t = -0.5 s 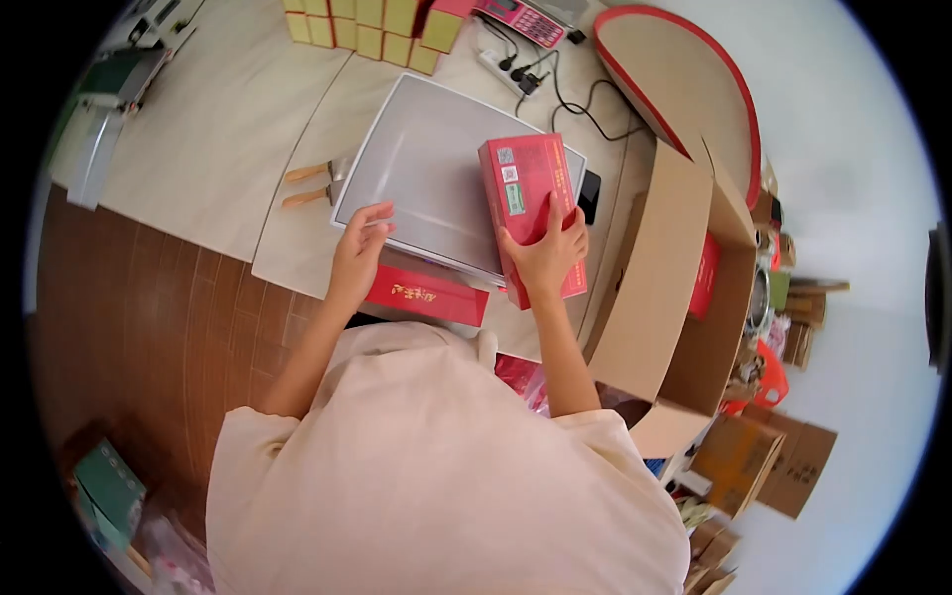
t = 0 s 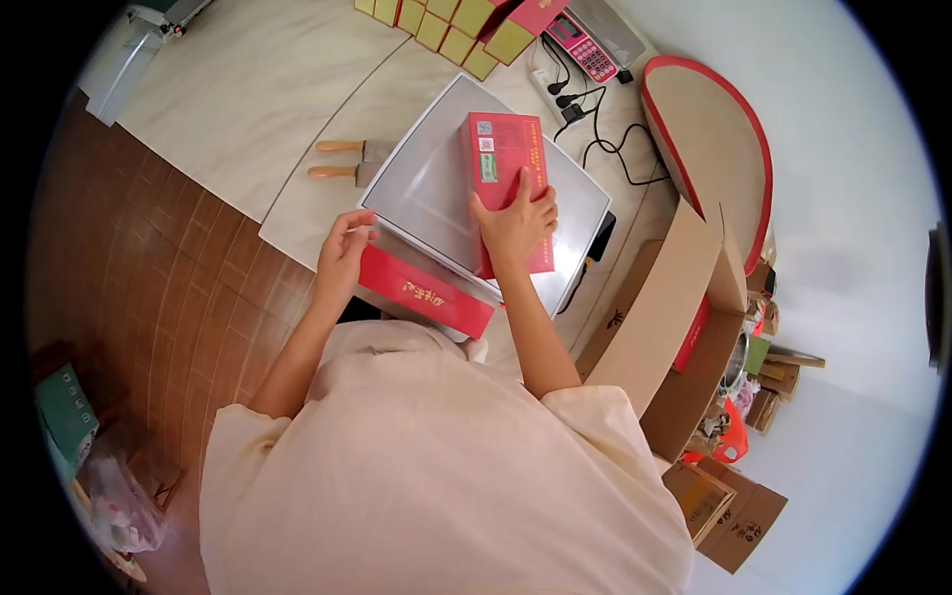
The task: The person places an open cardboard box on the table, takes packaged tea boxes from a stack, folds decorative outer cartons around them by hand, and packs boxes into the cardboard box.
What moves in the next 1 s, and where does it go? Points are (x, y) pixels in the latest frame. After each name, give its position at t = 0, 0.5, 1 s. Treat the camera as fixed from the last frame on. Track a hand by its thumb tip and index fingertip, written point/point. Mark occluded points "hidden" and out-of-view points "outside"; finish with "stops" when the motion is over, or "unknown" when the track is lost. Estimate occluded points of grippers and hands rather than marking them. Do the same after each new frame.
red shrink-wrapped tea box: (507, 190) (449, 224) (428, 199)
left hand: (363, 227)/(372, 214) (392, 182)/(416, 175) (384, 189)/(358, 173)
right hand: (478, 199)/(528, 171) (512, 202)/(472, 193) (540, 247)/(556, 222)

